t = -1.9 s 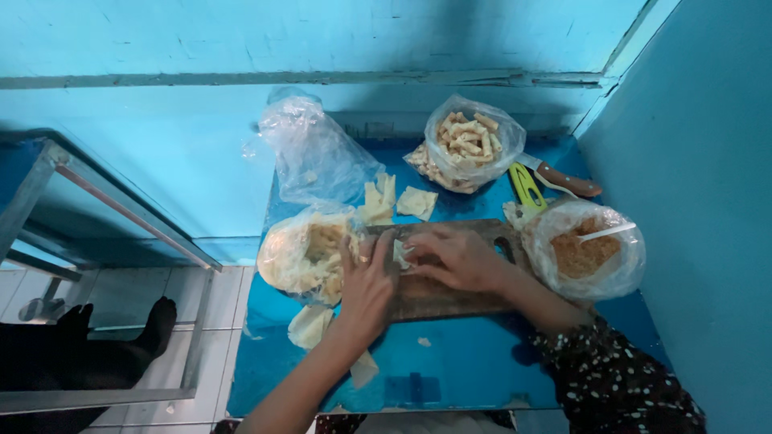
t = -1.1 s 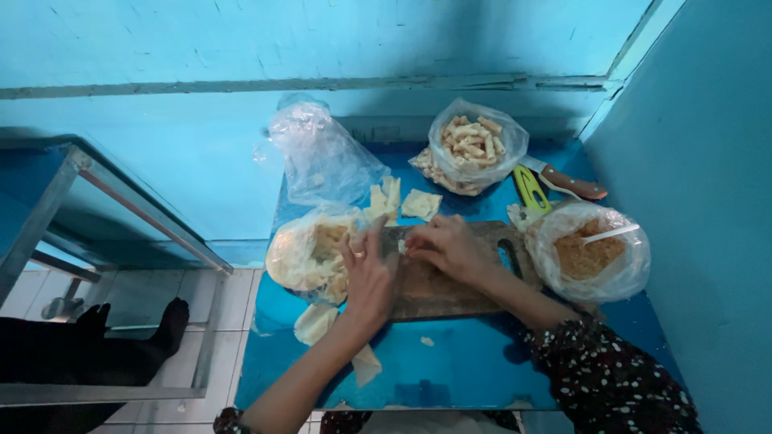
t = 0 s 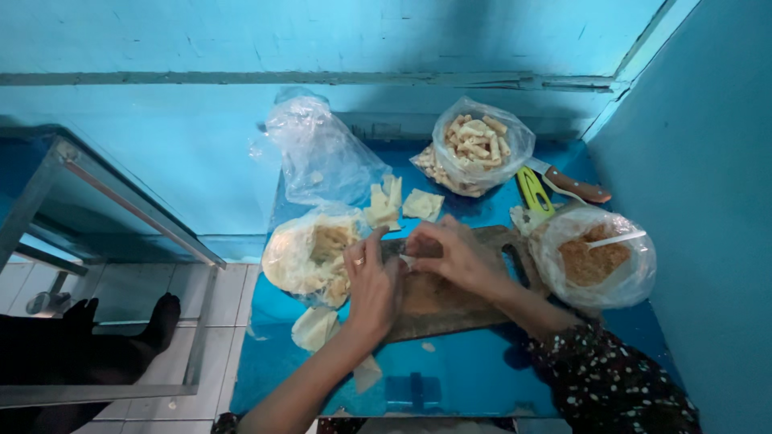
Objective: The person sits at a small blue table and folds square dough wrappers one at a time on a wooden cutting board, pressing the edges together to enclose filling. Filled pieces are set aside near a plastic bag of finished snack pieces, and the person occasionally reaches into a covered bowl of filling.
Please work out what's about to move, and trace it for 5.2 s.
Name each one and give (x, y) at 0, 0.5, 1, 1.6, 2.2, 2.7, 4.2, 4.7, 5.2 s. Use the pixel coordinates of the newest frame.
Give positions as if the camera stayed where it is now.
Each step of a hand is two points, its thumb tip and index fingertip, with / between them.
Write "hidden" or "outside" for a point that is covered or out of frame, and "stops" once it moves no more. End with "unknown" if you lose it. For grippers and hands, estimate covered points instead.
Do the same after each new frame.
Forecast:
small rolled dough wrapper: (405, 259) (403, 256) (397, 259) (396, 251) (408, 251) (410, 259) (415, 283) (412, 277) (418, 260)
left hand: (402, 269)/(396, 266) (399, 272)/(394, 261) (379, 253)/(387, 226) (369, 245)/(374, 221) (402, 263)/(402, 254) (411, 272)/(410, 263) (415, 285)/(420, 283) (411, 280)/(419, 283) (407, 271)/(418, 265)
right hand: (414, 267)/(413, 247) (410, 261)/(409, 246) (401, 243)/(394, 228) (404, 250)/(396, 233) (420, 256)/(416, 216) (418, 258)/(409, 224) (422, 283)/(417, 247) (427, 272)/(418, 237) (430, 254)/(423, 219)

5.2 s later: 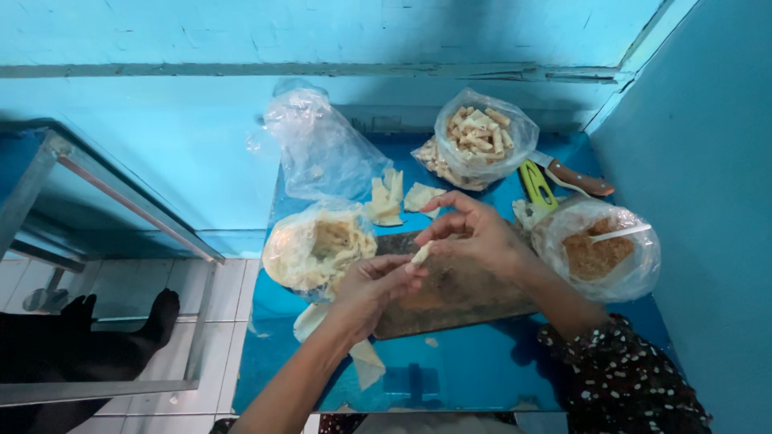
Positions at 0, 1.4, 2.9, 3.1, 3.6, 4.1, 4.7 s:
triangular dough wrapper: (310, 321) (373, 299) (428, 240) (410, 293) (412, 291) (415, 295) (414, 300)
left hand: (408, 266)/(419, 260) (371, 297)/(352, 271) (369, 310)/(363, 292) (389, 320)/(388, 302) (407, 319)/(407, 299) (411, 326)/(404, 320) (404, 319)/(398, 313)
right hand: (432, 249)/(424, 213) (387, 311)/(375, 254) (444, 235)/(445, 223) (419, 309)/(409, 286) (428, 304)/(420, 275) (426, 300)/(417, 278) (407, 289)/(385, 264)

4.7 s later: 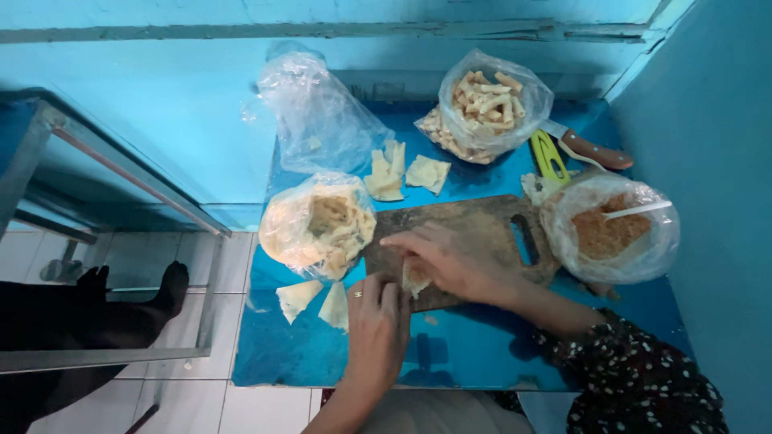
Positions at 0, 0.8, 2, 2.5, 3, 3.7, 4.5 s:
triangular dough wrapper: (415, 277) (413, 282) (473, 208) (433, 231) (409, 275) stops
left hand: (406, 295)/(400, 289) (403, 296)/(400, 287) (354, 282)/(344, 273) (352, 288)/(341, 277) (378, 276)/(372, 256) (479, 387)/(454, 381) (514, 377)/(509, 378)
right hand: (410, 265)/(387, 239) (427, 280)/(404, 262) (488, 217)/(473, 198) (439, 236)/(443, 218) (421, 253)/(407, 227) (510, 249)/(503, 229) (574, 215)/(549, 187)

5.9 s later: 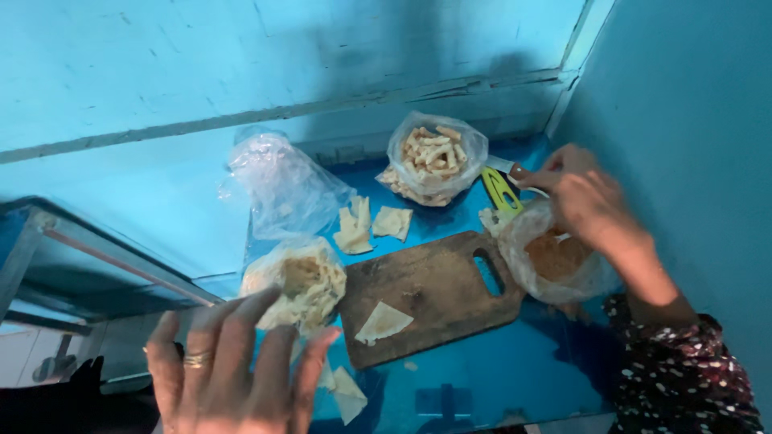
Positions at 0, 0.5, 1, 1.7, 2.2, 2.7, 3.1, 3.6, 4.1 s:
left hand: (321, 331)/(278, 335) (341, 380)/(329, 378) (385, 363)/(373, 342) (416, 352)/(392, 324) (400, 350)/(387, 332) (359, 340)/(352, 331) (370, 338)/(361, 331) (378, 329)/(368, 327) (377, 331)/(367, 329)
right hand: (551, 191)/(529, 181) (425, 295)/(406, 290) (378, 270)/(342, 263) (418, 310)/(393, 300) (531, 218)/(530, 181) (544, 275)/(534, 249) (562, 251)/(571, 215) (393, 318)/(389, 288) (415, 326)/(397, 310)

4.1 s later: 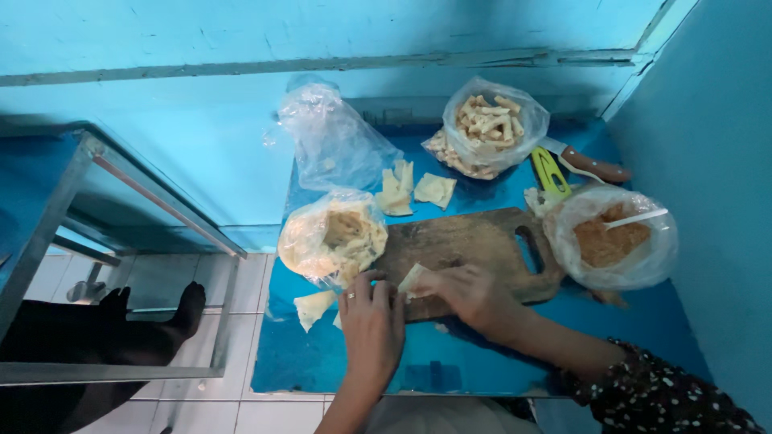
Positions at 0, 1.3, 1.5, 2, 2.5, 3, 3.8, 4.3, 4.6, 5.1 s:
triangular dough wrapper: (415, 281) (419, 277) (418, 272) (417, 272) (414, 275) (416, 269) (414, 268) (414, 259) (408, 254) hidden
left hand: (401, 296)/(391, 292) (410, 286)/(411, 275) (412, 284)/(411, 276) (408, 283)/(406, 268) (408, 282)/(406, 271) (412, 282)/(409, 274) (408, 271)/(409, 257) (369, 251)/(369, 221) (367, 248)/(366, 225) (370, 258)/(364, 230)
right hand: (439, 295)/(424, 278) (433, 284)/(435, 251) (431, 284)/(429, 260) (422, 292)/(424, 271) (421, 281)/(421, 263) (426, 274)/(427, 256) (423, 265)/(424, 243) (415, 239)/(410, 226) (421, 269)/(409, 245) (493, 135)/(511, 91)

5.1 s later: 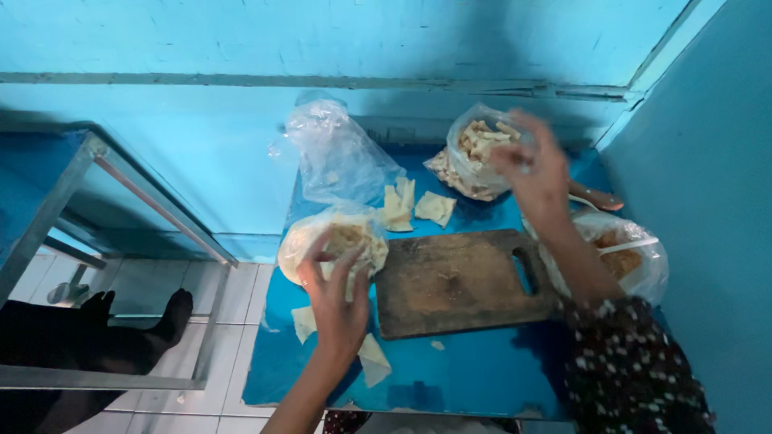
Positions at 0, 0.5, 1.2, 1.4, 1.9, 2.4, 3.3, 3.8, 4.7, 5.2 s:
folded pale dough wrapper: (396, 211) (396, 211) (396, 211) (396, 211) (405, 206) (433, 248) (422, 277) (408, 269) (389, 303) (377, 293)
left hand: (367, 273)/(364, 244) (491, 426)/(494, 399) (491, 433)/(483, 409) (486, 425)/(475, 401) (357, 237)/(344, 233) (410, 245)/(415, 227) (411, 279)/(413, 252) (413, 289)/(406, 253) (380, 314)/(374, 258) (360, 294)/(365, 249)
right hand: (492, 159)/(511, 119) (617, 114)/(672, 60) (488, 179)/(492, 141) (436, 213)/(427, 190) (402, 205)/(405, 201) (447, 240)/(440, 232) (418, 252)/(406, 218) (414, 275)/(400, 244) (417, 287)/(403, 249) (407, 304)/(409, 257)

